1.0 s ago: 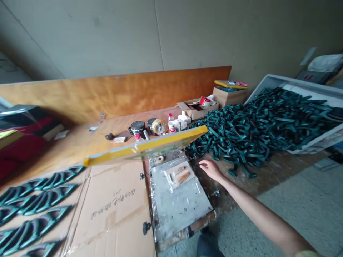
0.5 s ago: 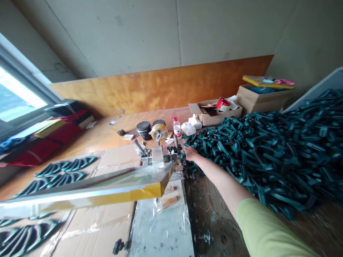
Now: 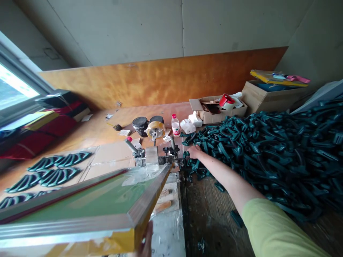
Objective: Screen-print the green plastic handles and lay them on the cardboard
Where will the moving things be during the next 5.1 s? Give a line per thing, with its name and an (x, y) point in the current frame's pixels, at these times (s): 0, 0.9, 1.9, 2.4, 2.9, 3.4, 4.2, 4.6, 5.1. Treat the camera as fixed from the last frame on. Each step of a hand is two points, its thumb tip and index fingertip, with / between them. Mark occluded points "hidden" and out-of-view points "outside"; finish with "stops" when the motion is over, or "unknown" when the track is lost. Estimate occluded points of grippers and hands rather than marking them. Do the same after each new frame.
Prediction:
screen-printing frame with yellow tape: (95, 196) (112, 193) (112, 193) (112, 193) (112, 193) (112, 193) (112, 193) (120, 175) (144, 226)
bunch of green plastic handles: (197, 158) (206, 160) (207, 161) (208, 166) (213, 180) (217, 218) (148, 247) stops
right hand: (191, 157)/(191, 156) (191, 152)/(186, 147) (189, 153)/(191, 148) (187, 153)/(189, 148) (210, 175)/(208, 171) (206, 178)/(206, 169) (157, 205)/(156, 197) (148, 213)/(146, 195) (164, 175)/(162, 164)

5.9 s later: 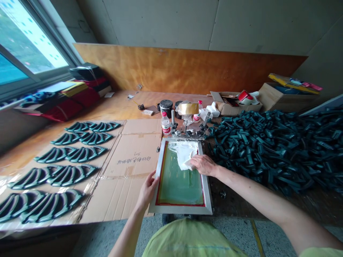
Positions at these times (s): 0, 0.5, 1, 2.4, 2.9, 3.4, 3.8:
screen-printing frame with yellow tape: (182, 176) (181, 175) (183, 160) (183, 127) (183, 127) (184, 158) (181, 175)
small ink-covered squeegee: (189, 163) (189, 165) (188, 142) (188, 142) (188, 142) (188, 142) (186, 146)
left hand: (159, 176)/(157, 171) (159, 176)/(157, 172) (143, 152)/(152, 152) (139, 176)/(139, 188) (139, 158)/(139, 165) (141, 147)/(152, 151) (158, 178)/(155, 172)
right hand: (196, 165)/(192, 166) (192, 164)/(189, 166) (203, 135)/(203, 132) (219, 165)/(213, 163) (188, 164)/(188, 165) (205, 148)/(202, 145) (187, 150)/(186, 148)

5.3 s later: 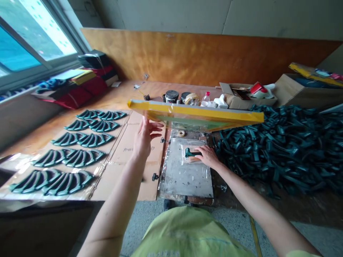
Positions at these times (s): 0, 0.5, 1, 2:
screen-printing frame with yellow tape: (193, 119) (185, 117) stops
green plastic handle: (191, 153) (138, 169) (125, 180) (122, 179)
left hand: (148, 120)/(156, 123) (143, 171)/(148, 181) (130, 175)/(126, 185) (141, 172)/(138, 176)
right hand: (197, 155)/(196, 150) (210, 153)/(206, 152) (229, 151)/(225, 147) (190, 158)/(187, 152)

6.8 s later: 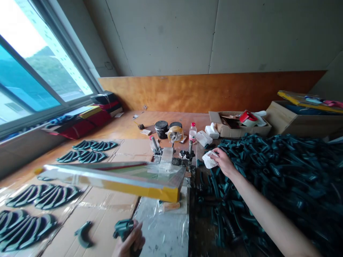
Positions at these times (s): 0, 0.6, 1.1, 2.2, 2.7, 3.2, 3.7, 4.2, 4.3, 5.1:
green plastic handle: (125, 231) (128, 232) (107, 202) (150, 147) (152, 147) (105, 156) (80, 232) (118, 250) (119, 252) (127, 251)
clear bottle with red cap: (154, 144) (154, 144) (154, 144) (153, 143) (154, 144) (114, 150) (93, 216) (126, 243) (129, 242) (137, 236)
white wiping cloth: (210, 159) (148, 229) (132, 206) hidden hidden hidden (141, 237) (157, 244) (156, 242) (157, 233)
left hand: (144, 221)/(137, 229) (145, 231)/(133, 245) (111, 201)/(116, 207) (154, 148)/(152, 142) (154, 147)/(153, 142) (116, 153)/(111, 153) (84, 231)/(86, 216) (124, 253)/(127, 233) (128, 253)/(129, 233) (136, 251)/(130, 244)
right hand: (208, 154)/(211, 153) (154, 225)/(156, 212) (130, 209)/(133, 200) unknown

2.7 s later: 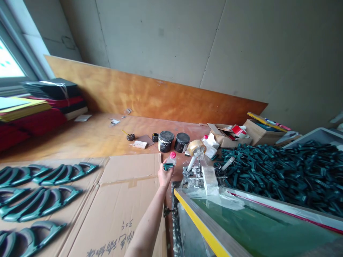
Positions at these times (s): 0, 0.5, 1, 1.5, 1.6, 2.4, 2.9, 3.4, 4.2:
green plastic handle: (168, 167) (133, 200) outside outside outside outside outside outside outside
clear bottle with red cap: (171, 162) (148, 185) outside outside outside outside outside outside outside
left hand: (173, 166)/(167, 160) (153, 190)/(139, 191) outside outside outside outside outside outside outside

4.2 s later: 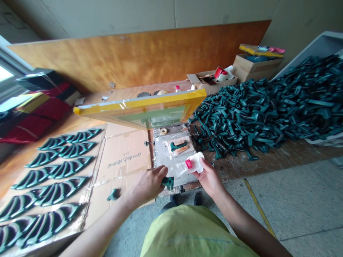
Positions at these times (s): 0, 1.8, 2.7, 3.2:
green plastic handle: (168, 183) (132, 149) (169, 164) (180, 160)
clear bottle with red cap: (178, 171) (144, 115) hidden hidden
white wiping cloth: (196, 162) (186, 150) (188, 159) (191, 153)
left hand: (158, 181)/(164, 178) (136, 138)/(136, 143) (180, 160)/(179, 162) (187, 162)/(185, 160)
right hand: (200, 158)/(198, 158) (188, 145)/(191, 145) (186, 159)/(188, 158) (187, 155)/(191, 153)

